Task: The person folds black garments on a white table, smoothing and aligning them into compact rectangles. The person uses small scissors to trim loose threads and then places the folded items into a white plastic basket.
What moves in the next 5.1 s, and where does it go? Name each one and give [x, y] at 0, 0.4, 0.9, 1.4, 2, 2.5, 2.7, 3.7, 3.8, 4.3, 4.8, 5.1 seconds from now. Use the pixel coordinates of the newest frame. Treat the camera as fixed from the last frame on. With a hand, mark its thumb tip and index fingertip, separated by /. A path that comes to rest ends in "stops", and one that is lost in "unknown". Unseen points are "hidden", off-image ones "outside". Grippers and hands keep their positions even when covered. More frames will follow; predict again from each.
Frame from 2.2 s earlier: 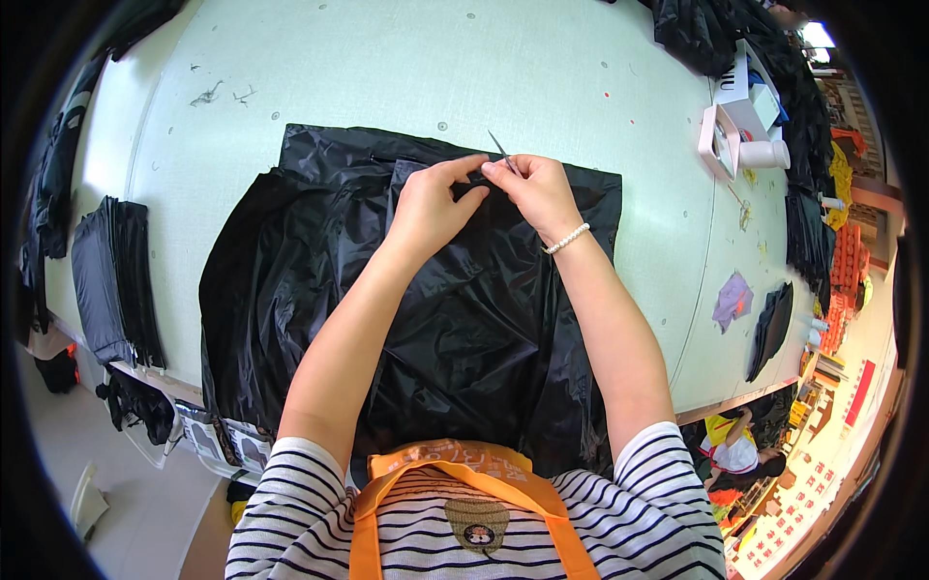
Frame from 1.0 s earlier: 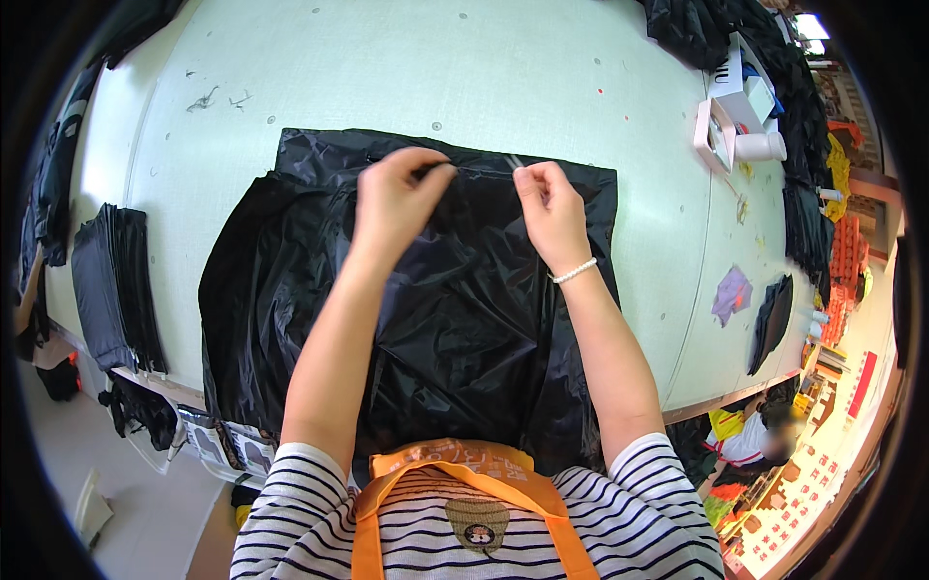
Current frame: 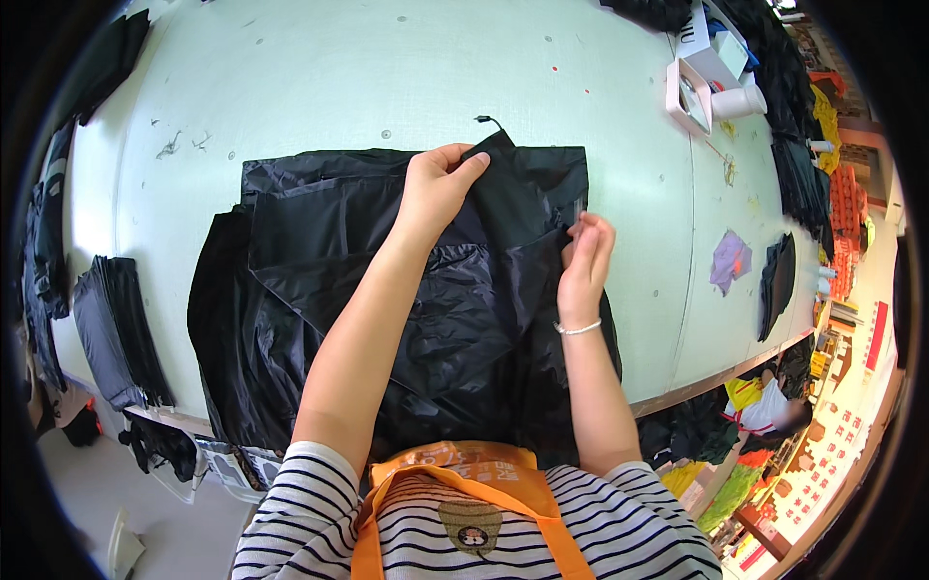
black rain jacket: [428, 312] [429, 310] [431, 310] [428, 310] [396, 331] [400, 336] [405, 339] [403, 321] [408, 321] [409, 319] [385, 327] [389, 322]
small pink thread snips: [578, 219] [525, 151] [525, 146] [550, 139] [646, 293] stops
left hand: [483, 156]/[487, 154] [498, 158]/[503, 153] [500, 156]/[507, 149] [484, 157]/[481, 142] [293, 288]/[278, 274] [344, 256]/[326, 220] [404, 282]/[423, 249] [421, 316]/[424, 294] [417, 315]/[421, 296] [411, 265]/[406, 256] [416, 254]/[417, 237] [421, 260]/[425, 229]
right hand: [575, 224]/[569, 215] [520, 160]/[535, 147] [519, 156]/[535, 145] [559, 154]/[569, 149] [574, 254]/[574, 242] [430, 289]/[429, 244] [426, 283]/[428, 260] [433, 260]/[446, 245] [435, 266]/[442, 242] [433, 253]/[434, 245] [436, 255]/[433, 240] [438, 240]/[436, 219]

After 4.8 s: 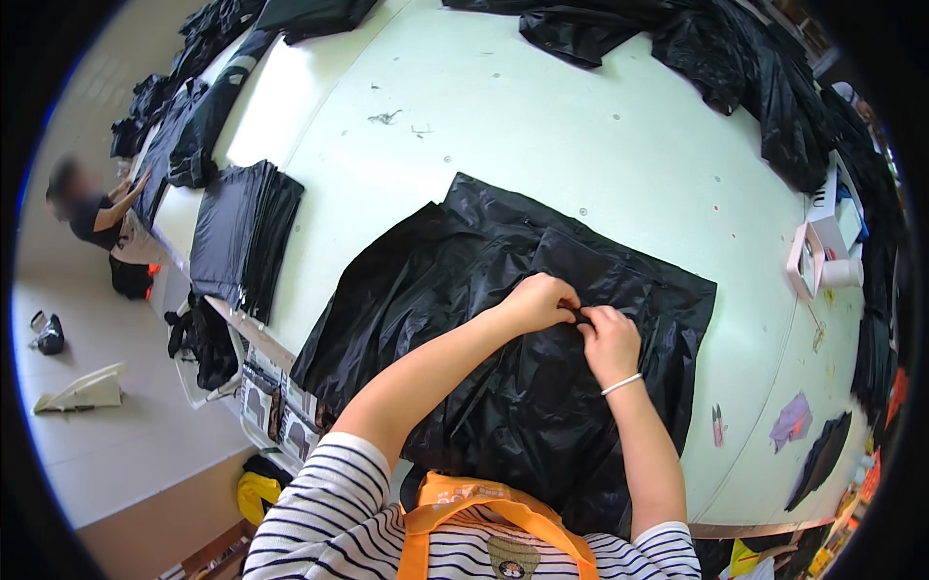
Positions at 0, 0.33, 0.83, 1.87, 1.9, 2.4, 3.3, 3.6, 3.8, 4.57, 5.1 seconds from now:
black rain jacket: [515, 362] [521, 363] [523, 351] [531, 356] [531, 356] [523, 360] [530, 360] [531, 354] [529, 354] [542, 359] [550, 359]
left hand: [569, 316]/[574, 304] [570, 323]/[584, 300] [555, 232]/[561, 221] [576, 302]/[589, 277] [573, 305]/[585, 281] [562, 310]/[567, 297] [574, 282]/[579, 261] [578, 259]/[583, 225] [572, 262]/[580, 227] [639, 291]/[647, 266] [661, 279]/[652, 273]
right hand: [583, 324]/[587, 312] [590, 314]/[596, 296] [591, 312]/[593, 291] [601, 273]/[607, 279] [599, 275]/[606, 280] [577, 319]/[588, 314] [595, 281]/[605, 276] [597, 272]/[602, 271] [606, 244]/[615, 248] [662, 285]/[670, 267] [662, 279]/[668, 275]

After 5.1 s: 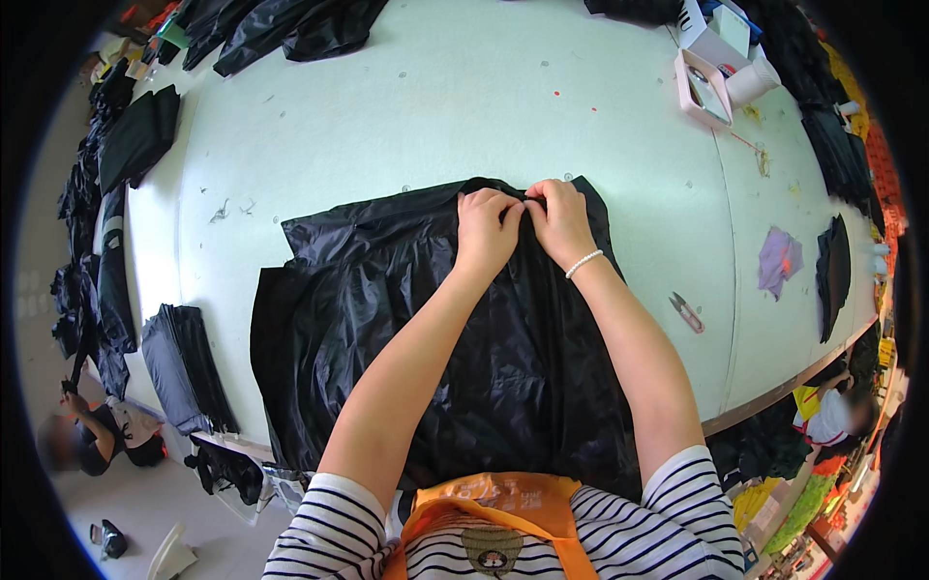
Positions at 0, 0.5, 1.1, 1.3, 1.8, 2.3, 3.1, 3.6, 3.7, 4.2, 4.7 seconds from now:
black rain jacket: [464, 341] [463, 345] [465, 336] [471, 338] [464, 349] [406, 377] [391, 365] [392, 368] [392, 368] [409, 381] [427, 377]
small pink thread snips: [685, 312] [685, 312] [685, 312] [685, 312] [674, 290] [249, 351] [224, 319] [221, 319] [220, 323] [219, 337] [241, 304]
left hand: [523, 206]/[512, 204] [521, 203]/[514, 205] [355, 224]/[336, 222] [292, 247]/[277, 261] [321, 289]/[320, 281] [295, 331]/[296, 317] [267, 309]/[274, 293] [266, 309]/[273, 293] [264, 308]/[271, 294] [283, 318]/[275, 312] [282, 329]/[273, 334]
right hand: [530, 203]/[533, 196] [534, 205]/[530, 197] [583, 206]/[585, 194] [680, 279]/[687, 256] [665, 288]/[671, 280] [282, 325]/[283, 313] [275, 301]/[277, 283] [274, 301]/[273, 286] [272, 302]/[272, 288] [270, 319]/[270, 300] [293, 280]/[309, 273]

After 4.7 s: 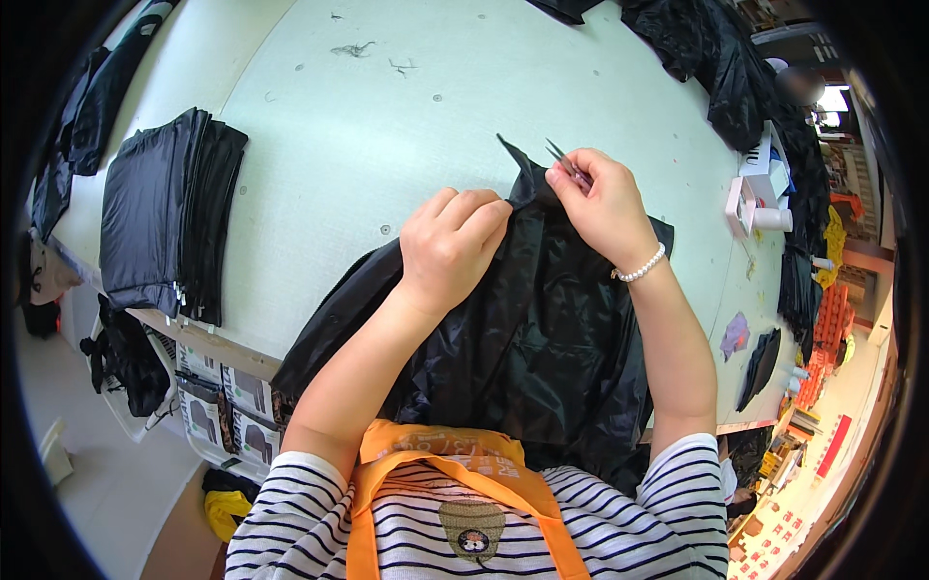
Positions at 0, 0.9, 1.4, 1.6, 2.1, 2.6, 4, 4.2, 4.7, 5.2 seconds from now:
black rain jacket: [515, 322] [517, 309] [621, 338] [636, 342] [571, 328] [522, 466] [650, 327] [574, 300] [534, 246] [508, 284]
small pink thread snips: [569, 167] [694, 274] [774, 323] [773, 322] hidden hidden hidden hidden hidden [469, 386]
left hand: [494, 211]/[500, 211] [583, 262]/[595, 240] [718, 279]/[706, 273] [720, 272]/[709, 273] [610, 351]/[594, 329] outside/[540, 560] unknown
right hand: [551, 176]/[562, 180] [663, 266]/[663, 271] [721, 301]/[715, 295] [723, 298]/[715, 288] [662, 384]/[649, 364] [566, 382]/[569, 365] [879, 195]/[874, 180] [687, 241]/[670, 236] [623, 280]/[627, 257] [457, 379]/[447, 381]

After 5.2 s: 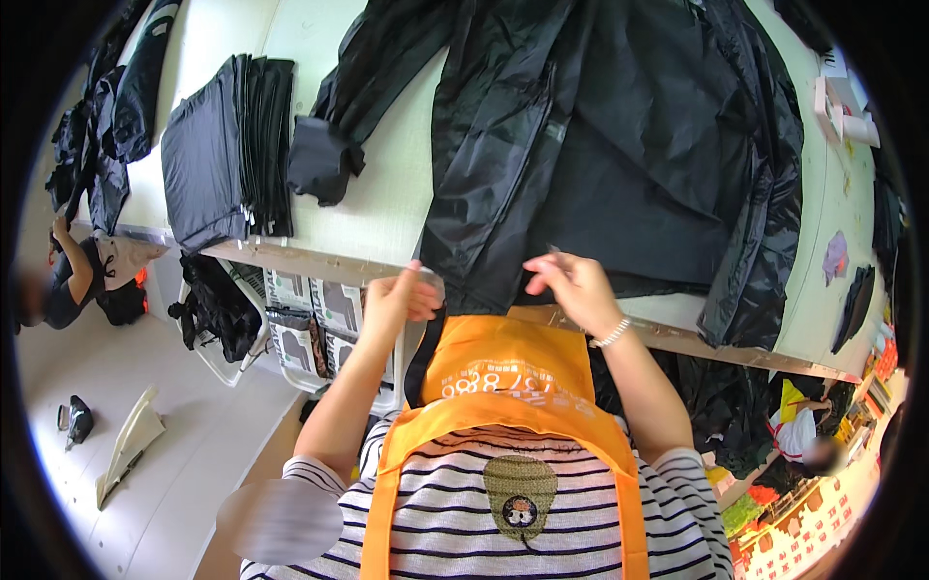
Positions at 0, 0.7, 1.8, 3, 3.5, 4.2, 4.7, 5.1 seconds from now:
black rain jacket: [595, 152] [617, 170] [588, 138] [565, 107] [561, 108] [562, 111] [568, 115] [567, 118]
small pink thread snips: [557, 258] [744, 319] [482, 236] [444, 145] [437, 153] [412, 163] [432, 125] [409, 178]
left hand: [415, 256]/[430, 287] [569, 312]/[576, 303] [316, 174]/[317, 178] [373, 182]/[382, 163] [365, 172]/[378, 194] [360, 176]/[377, 189] [368, 187]/[377, 197] [369, 179]/[376, 191]
right hand: [548, 260]/[537, 266] [726, 312]/[723, 302] [461, 232]/[463, 214] [408, 167]/[412, 156] [399, 169]/[399, 159] [376, 168]/[389, 165] [400, 138]/[396, 143] [405, 180]/[391, 174]

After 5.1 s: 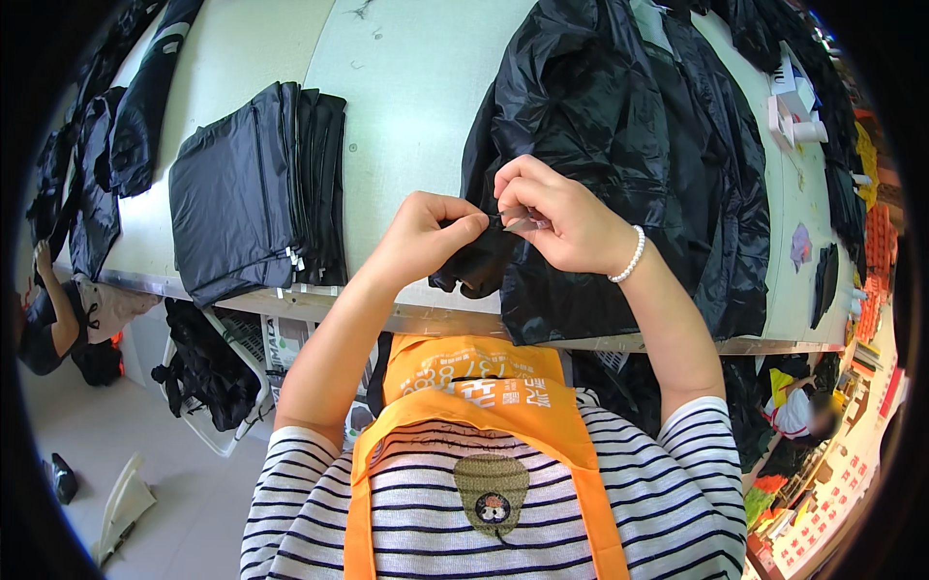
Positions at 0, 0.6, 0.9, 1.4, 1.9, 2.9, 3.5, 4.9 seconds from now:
small pink thread snips: [531, 222] [540, 184] [535, 222] [525, 216] [531, 219] [554, 240] [534, 232] [523, 252]
left hand: [479, 223]/[477, 235] [481, 209]/[485, 226] [473, 202]/[478, 228] [472, 204]/[481, 231] [479, 204]/[482, 239] [473, 233]/[452, 232] [472, 255]/[459, 255] [465, 239]/[439, 241]
right hand: [523, 224]/[519, 217] [521, 190]/[520, 191] [526, 230]/[532, 214] [517, 228]/[525, 211] [521, 237]/[532, 210] [516, 232]/[544, 230] [488, 242]/[499, 242] [500, 251]/[514, 236]

